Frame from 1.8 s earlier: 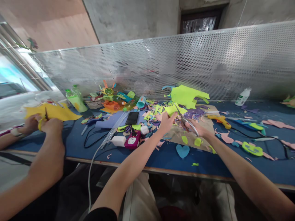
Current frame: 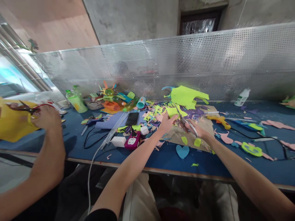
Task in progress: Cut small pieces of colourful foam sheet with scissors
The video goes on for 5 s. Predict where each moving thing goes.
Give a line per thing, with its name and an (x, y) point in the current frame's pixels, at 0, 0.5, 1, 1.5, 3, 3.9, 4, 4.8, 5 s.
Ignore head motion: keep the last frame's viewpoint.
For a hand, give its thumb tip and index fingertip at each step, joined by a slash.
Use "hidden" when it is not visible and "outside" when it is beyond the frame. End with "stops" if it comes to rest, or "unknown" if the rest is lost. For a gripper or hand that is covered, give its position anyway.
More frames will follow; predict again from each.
silver metal scissors: (184, 120) (185, 120) (187, 117) (203, 109) (189, 116) (190, 114) (190, 113) (192, 111) (193, 111)
small lime green foam piece: (172, 112) (174, 113) (174, 112) (182, 113) (183, 114) (183, 115) (183, 115) (180, 111) (183, 113)
left hand: (179, 115)/(175, 120) (180, 117)/(175, 122) (180, 115)/(178, 120) (183, 119)/(180, 121) unknown
right hand: (183, 125)/(187, 130) (183, 124)/(187, 129) (183, 121)/(188, 127) (190, 113)/(190, 117) (184, 118)/(188, 118) (184, 118)/(189, 117) (183, 118)/(189, 117) (187, 116)/(190, 115) (184, 117)/(189, 115)

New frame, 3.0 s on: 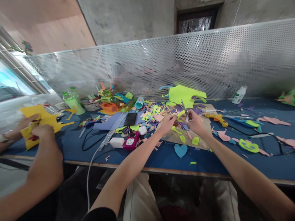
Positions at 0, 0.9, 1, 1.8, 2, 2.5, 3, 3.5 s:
silver metal scissors: (186, 115) (188, 113) (188, 112) (190, 110) (190, 110) (190, 110) (183, 121) (183, 120)
small lime green foam piece: (181, 114) (181, 114) (181, 114) (177, 111) (181, 112) (178, 110) (171, 106) (174, 107)
right hand: (181, 117)/(186, 117) (181, 117)/(186, 116) (181, 117)/(187, 116) (184, 115)/(188, 114) (182, 116)/(187, 114) (182, 115)/(187, 117) (179, 124)/(183, 123) (178, 124)/(181, 125)

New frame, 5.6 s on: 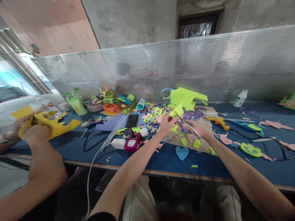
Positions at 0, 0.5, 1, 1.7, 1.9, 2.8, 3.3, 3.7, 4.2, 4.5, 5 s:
silver metal scissors: hidden (185, 123) (183, 122) (185, 123) (185, 123) (184, 122) (183, 121) (182, 122) (185, 119) (193, 111) (191, 112)
small lime green foam piece: (177, 111) (177, 111) (177, 111) (179, 113) (179, 113) (178, 114) (175, 116) (174, 117) (176, 118) (177, 115) (180, 118)
left hand: (177, 117)/(175, 124) (178, 117)/(176, 125) (175, 114)/(175, 123) (176, 115)/(175, 123) (176, 116)/(175, 124) (177, 115)/(176, 123) (174, 113)/(174, 120) (174, 113)/(173, 121) (176, 114)/(174, 121) (181, 116)/(177, 119) (181, 122)/(179, 124)

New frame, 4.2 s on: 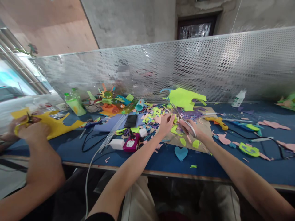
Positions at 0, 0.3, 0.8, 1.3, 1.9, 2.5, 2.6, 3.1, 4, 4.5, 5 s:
silver metal scissors: (184, 120) (192, 111) (190, 112) (189, 112) (190, 113) (192, 112) (192, 112) (194, 111) (194, 111) (193, 111) (199, 108)
left hand: (175, 114)/(173, 122) (180, 117)/(176, 119) (180, 122)/(178, 124) (179, 122)/(180, 124) (179, 122)/(179, 124) (182, 120)/(181, 125) (182, 120)/(181, 125) (182, 120)/(180, 124) (182, 120)/(181, 124) (183, 121)/(182, 127) (177, 115)/(177, 120)
right hand: (179, 121)/(185, 130) (184, 117)/(186, 117) (181, 120)/(185, 115) (181, 118)/(186, 116) (183, 119)/(186, 116) (183, 119)/(186, 117) (183, 119)/(186, 118) (184, 119)/(186, 116) (184, 119)/(187, 117) (184, 121)/(186, 118) (188, 115)/(190, 117)

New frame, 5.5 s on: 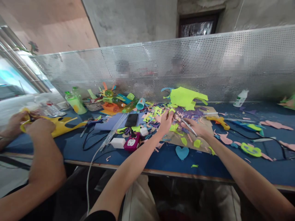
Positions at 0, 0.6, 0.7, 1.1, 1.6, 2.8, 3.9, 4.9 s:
silver metal scissors: (185, 122) (184, 121) (185, 121) (185, 121) (185, 122) (185, 122) (185, 122) (192, 112)
small lime green foam piece: (172, 111) (173, 113) (174, 113) (174, 112) (174, 114) (176, 115) (177, 116) (179, 116)
left hand: (173, 111)/(173, 117) (176, 113)/(175, 119) (176, 113)/(175, 119) (175, 112)/(175, 119) (177, 113)/(176, 121) (178, 116)/(176, 123) (179, 116)/(174, 123) (182, 118)/(178, 123)
right hand: (180, 124)/(183, 126) (182, 125)/(185, 127) (182, 125)/(185, 127) (181, 125)/(187, 127) (182, 126)/(184, 127) (183, 126)/(184, 128) (181, 125)/(187, 129) (184, 119)/(188, 117)

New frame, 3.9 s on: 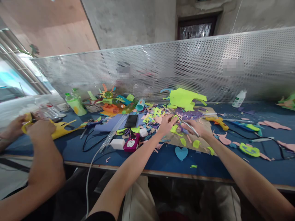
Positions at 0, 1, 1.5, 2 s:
silver metal scissors: (184, 123) (191, 113) (186, 119) hidden
left hand: (178, 117)/(173, 124) (181, 118)/(177, 123) (177, 114)/(177, 118) (177, 114)/(175, 118)
right hand: (180, 126)/(186, 130) (183, 119)/(187, 118) (181, 123)/(184, 123) unknown

